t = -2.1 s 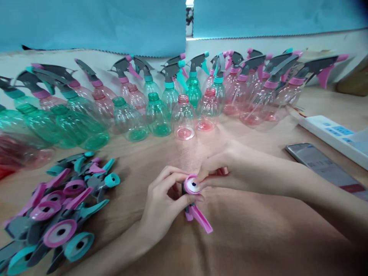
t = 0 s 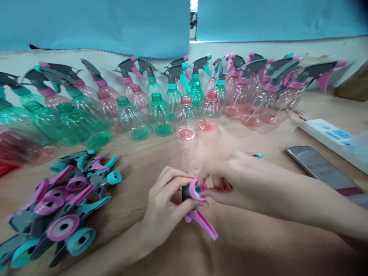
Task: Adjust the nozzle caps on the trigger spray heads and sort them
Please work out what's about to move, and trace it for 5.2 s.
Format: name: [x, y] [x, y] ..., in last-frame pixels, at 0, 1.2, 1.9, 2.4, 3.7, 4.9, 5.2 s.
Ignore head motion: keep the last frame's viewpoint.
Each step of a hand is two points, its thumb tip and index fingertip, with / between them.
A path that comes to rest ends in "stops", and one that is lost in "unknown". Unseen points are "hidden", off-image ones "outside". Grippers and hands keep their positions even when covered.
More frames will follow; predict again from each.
teal and grey trigger spray head: [258, 156] [245, 186] [189, 225] [169, 221] [172, 260] [163, 236] [162, 237]
left hand: [202, 196]/[199, 187] [112, 196]/[115, 170] [191, 216]/[195, 203] [179, 195]/[175, 176] [192, 238]/[191, 209] [178, 208]/[180, 199] [180, 211]/[181, 196]
right hand: [210, 193]/[225, 198] [243, 191]/[233, 171] [191, 208]/[186, 205] [171, 188]/[172, 180] [194, 222]/[192, 235] [188, 216]/[181, 212] [189, 210]/[190, 215]

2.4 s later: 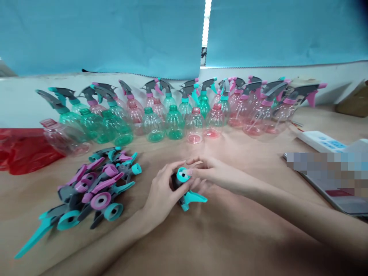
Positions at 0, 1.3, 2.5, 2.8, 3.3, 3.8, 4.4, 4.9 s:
teal and grey trigger spray head: [183, 187] [188, 197] [182, 186] [183, 185] [184, 184] [183, 185] [180, 182] [181, 180]
left hand: [189, 179]/[187, 165] [199, 206]/[199, 189] [189, 185]/[191, 180] [190, 186]/[192, 177] [190, 185]/[193, 175] [196, 187]/[193, 174] [196, 190]/[191, 177] [196, 190]/[192, 178]
right hand: [184, 171]/[183, 169] [201, 194]/[199, 202] [196, 193]/[191, 186] [197, 186]/[198, 191] [198, 185]/[197, 199] [205, 180]/[205, 198] [195, 186]/[199, 196] [199, 184]/[194, 189]

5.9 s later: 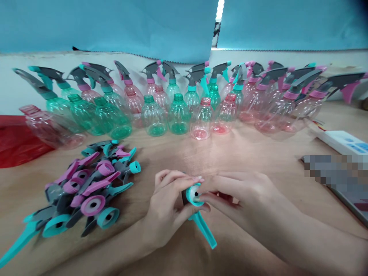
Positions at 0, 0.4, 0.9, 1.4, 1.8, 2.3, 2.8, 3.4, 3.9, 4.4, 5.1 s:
teal and grey trigger spray head: [194, 203] [194, 205] [195, 208] [193, 217] [133, 213] [98, 153] hidden hidden hidden hidden hidden
pink and grey trigger spray head: [93, 203] [93, 203] [93, 203] [93, 203] [93, 203] [93, 203] [93, 203] [93, 211] [115, 215] [116, 217] [177, 247]
pile of pink and teal spray heads: [83, 189] [83, 189] [83, 189] [83, 189] [83, 189] [83, 189] [84, 197] [92, 193] [117, 194] [121, 190] [114, 187]
left hand: [209, 205]/[201, 186] [209, 206]/[201, 186] [215, 214]/[204, 186] [215, 223]/[206, 196] [152, 204]/[147, 179] [113, 154]/[109, 151] [33, 182]/[49, 172] [93, 161]/[104, 151] [109, 158]/[117, 151] [103, 230]/[120, 211] [177, 270]/[178, 240]
right hand: [205, 194]/[200, 204] [205, 198]/[200, 205] [208, 201]/[209, 207] [214, 210]/[217, 214] [192, 230]/[182, 226] [147, 223]/[141, 199] [71, 228]/[91, 192] [82, 242]/[98, 174] [119, 240]/[127, 172] [123, 237]/[126, 182] [186, 215]/[183, 201]

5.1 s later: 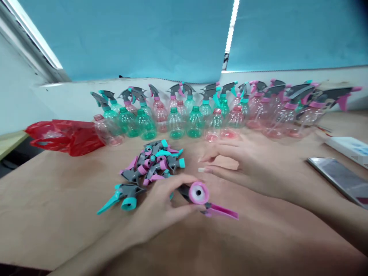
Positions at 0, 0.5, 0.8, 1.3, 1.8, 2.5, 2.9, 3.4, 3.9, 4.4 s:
pink and grey trigger spray head: [200, 199] [223, 189] [216, 183] [220, 188] [221, 187] [217, 183] [219, 188] [218, 180] stops
left hand: [201, 207]/[201, 190] [227, 192]/[226, 187] [221, 189]/[216, 188] [222, 196]/[221, 188] [222, 194]/[219, 198] [221, 190]/[218, 182] [223, 196]/[219, 182] [215, 192]/[216, 181] [217, 191]/[217, 182] [220, 191]/[218, 179]
right hand: [207, 169]/[204, 166] [233, 166]/[234, 172] [222, 173]/[224, 178] [224, 179]/[229, 187] [228, 180]/[234, 179] [225, 180]/[224, 183] [228, 182]/[222, 183] [220, 177]/[223, 175] [221, 182]/[220, 192] [220, 182]/[217, 188]

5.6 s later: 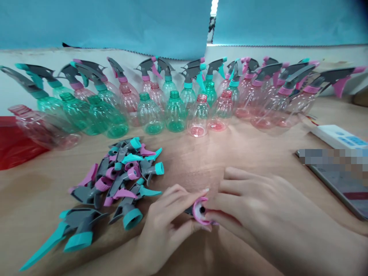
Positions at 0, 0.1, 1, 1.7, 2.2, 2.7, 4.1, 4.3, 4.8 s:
pink and grey trigger spray head: [201, 212] [202, 213] [245, 220] [280, 142] [275, 161] stops
teal and grey trigger spray head: [149, 169] [149, 169] [149, 169] [149, 169] [149, 169] [153, 168] [179, 211] [176, 208] [177, 215]
left hand: [212, 224]/[212, 192] [213, 228]/[214, 196] [247, 226]/[246, 213] [222, 189]/[219, 172] [154, 165]/[157, 160] [163, 176]/[162, 168] [184, 220]/[190, 198] [182, 218]/[184, 184] [177, 219]/[184, 190]

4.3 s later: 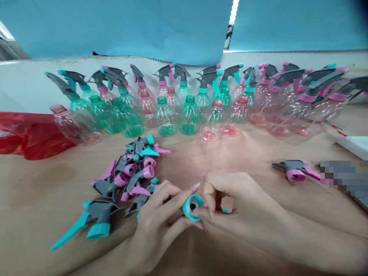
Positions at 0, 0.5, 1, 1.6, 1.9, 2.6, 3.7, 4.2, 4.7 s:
left hand: [198, 218]/[200, 185] [193, 219]/[201, 191] [188, 216]/[200, 196] [188, 215]/[197, 196] [190, 212]/[195, 193] [196, 216]/[198, 201] [193, 216]/[195, 200] [194, 215]/[196, 197] [197, 219]/[199, 199]
right hand: [206, 210]/[218, 218] [215, 228]/[215, 235] [215, 219]/[206, 220] [214, 221]/[204, 242] [222, 205]/[227, 229] [213, 203]/[209, 215] [208, 202]/[202, 222] [209, 205]/[202, 221] [213, 209]/[203, 221]

